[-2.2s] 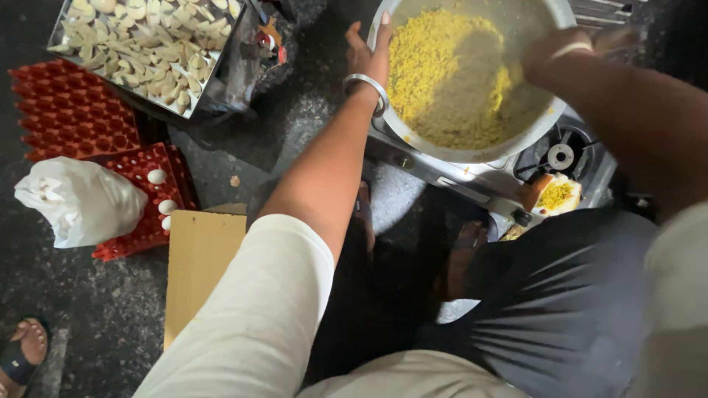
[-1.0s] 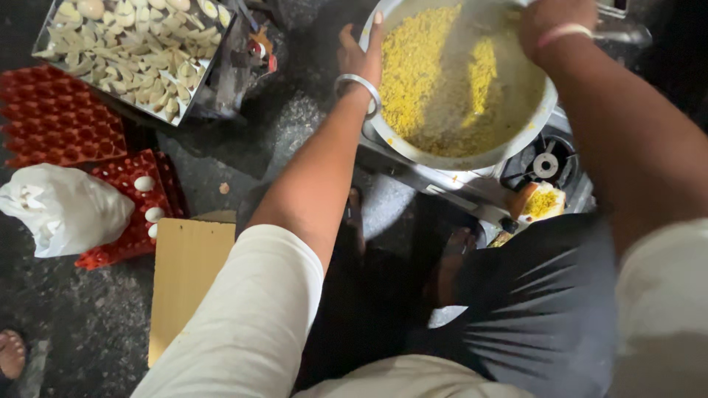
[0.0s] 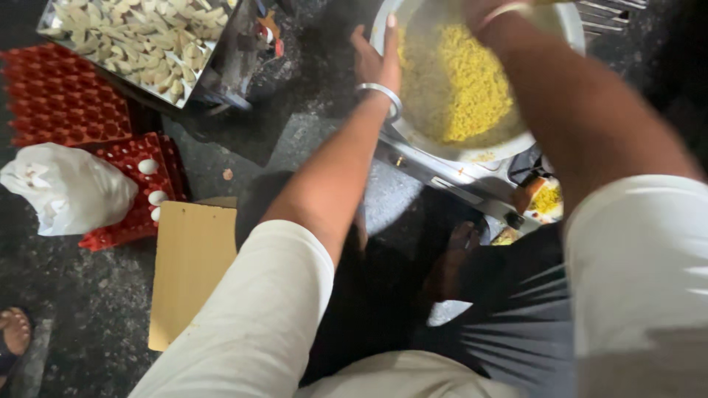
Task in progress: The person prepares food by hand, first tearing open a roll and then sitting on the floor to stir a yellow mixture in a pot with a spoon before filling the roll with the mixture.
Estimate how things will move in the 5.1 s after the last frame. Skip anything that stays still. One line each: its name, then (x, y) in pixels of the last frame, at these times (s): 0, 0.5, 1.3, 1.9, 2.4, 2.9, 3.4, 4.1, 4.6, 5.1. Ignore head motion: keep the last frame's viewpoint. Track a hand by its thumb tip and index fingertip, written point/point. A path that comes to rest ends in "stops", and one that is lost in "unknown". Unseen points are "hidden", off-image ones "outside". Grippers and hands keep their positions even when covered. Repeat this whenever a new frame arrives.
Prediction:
long metal spoon: (498, 9) (550, 59) (524, 60) (485, 100) (543, 7) (540, 89) outside (542, 121) (567, 62) (542, 49)
left hand: (392, 23)/(359, 25) (380, 22)/(345, 25) (396, 4)/(366, 17) outside/(362, 5) outside (400, 9)/(373, 17) (386, 1)/(359, 12) (387, 0)/(355, 19) (393, 2)/(360, 7) (401, 13)/(362, 6)
right hand: (480, 15)/(488, 16) (498, 84)/(500, 81) (493, 57)/(496, 59) (448, 111)/(452, 110) (535, 16)/(539, 17) (515, 90)/(514, 92) (559, 17)/(564, 16) (524, 126)/(527, 129) (568, 54)/(575, 59) (521, 28)/(535, 23)

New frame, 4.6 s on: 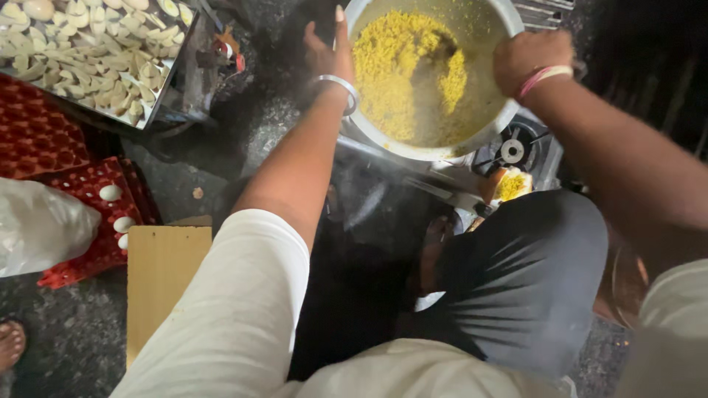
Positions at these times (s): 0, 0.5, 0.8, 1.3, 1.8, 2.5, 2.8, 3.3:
long metal spoon: (509, 60) (485, 46) (501, 84) (482, 96) (492, 111) (502, 102) (504, 95) (490, 114)
left hand: (338, 18)/(307, 24) (348, 27)/(309, 23) (342, 19)/(305, 22) outside (372, 30)/outside (404, 50)/(359, 2) (396, 56)/(354, 1) (396, 58)/(355, 2)
right hand: (509, 52)/(516, 56) (464, 30)/(476, 24) (477, 96)/(493, 93) (483, 81)/(474, 95) (507, 143)/(508, 125) (503, 138)/(503, 110) (507, 147)/(510, 133) (503, 151)/(509, 139)

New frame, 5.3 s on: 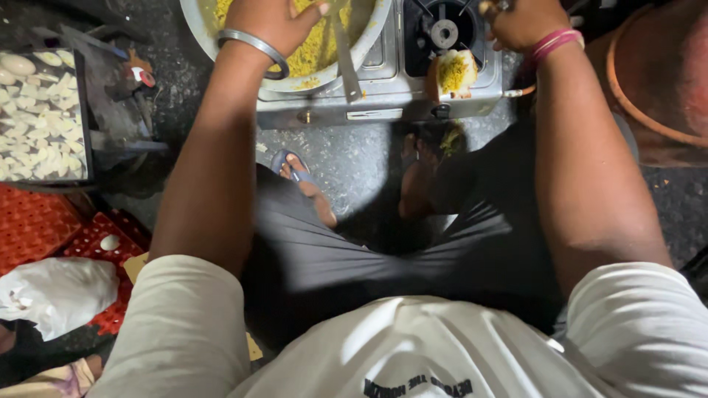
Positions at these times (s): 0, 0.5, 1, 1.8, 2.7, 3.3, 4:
long metal spoon: (342, 46) (342, 46) (342, 46) (333, 56) outside outside outside
right hand: (488, 16)/(488, 17) (460, 71)/(494, 39) outside (358, 82)/(378, 59) outside (391, 0)/outside outside

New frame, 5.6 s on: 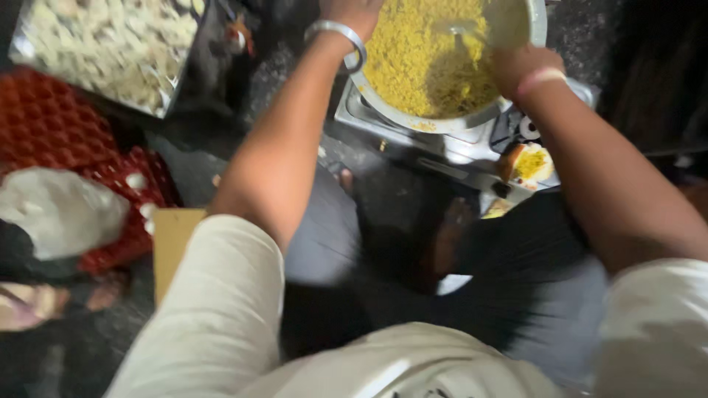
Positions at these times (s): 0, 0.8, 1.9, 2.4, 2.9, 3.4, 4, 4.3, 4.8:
long metal spoon: (489, 46) (507, 2) (456, 76) (456, 76) (456, 76) (456, 76) (456, 76) (456, 76) hidden
bread roll with yellow filling: (528, 165) (528, 165) (528, 165) (528, 165) (528, 165) (507, 134) (631, 140) outside outside
right hand: (504, 62)/(501, 61) (506, 26)/(505, 18) (513, 117)/(521, 77) (542, 142)/(536, 127) (551, 146)/(572, 127) (515, 155)/(525, 133) (611, 166)/(627, 149) outside outside

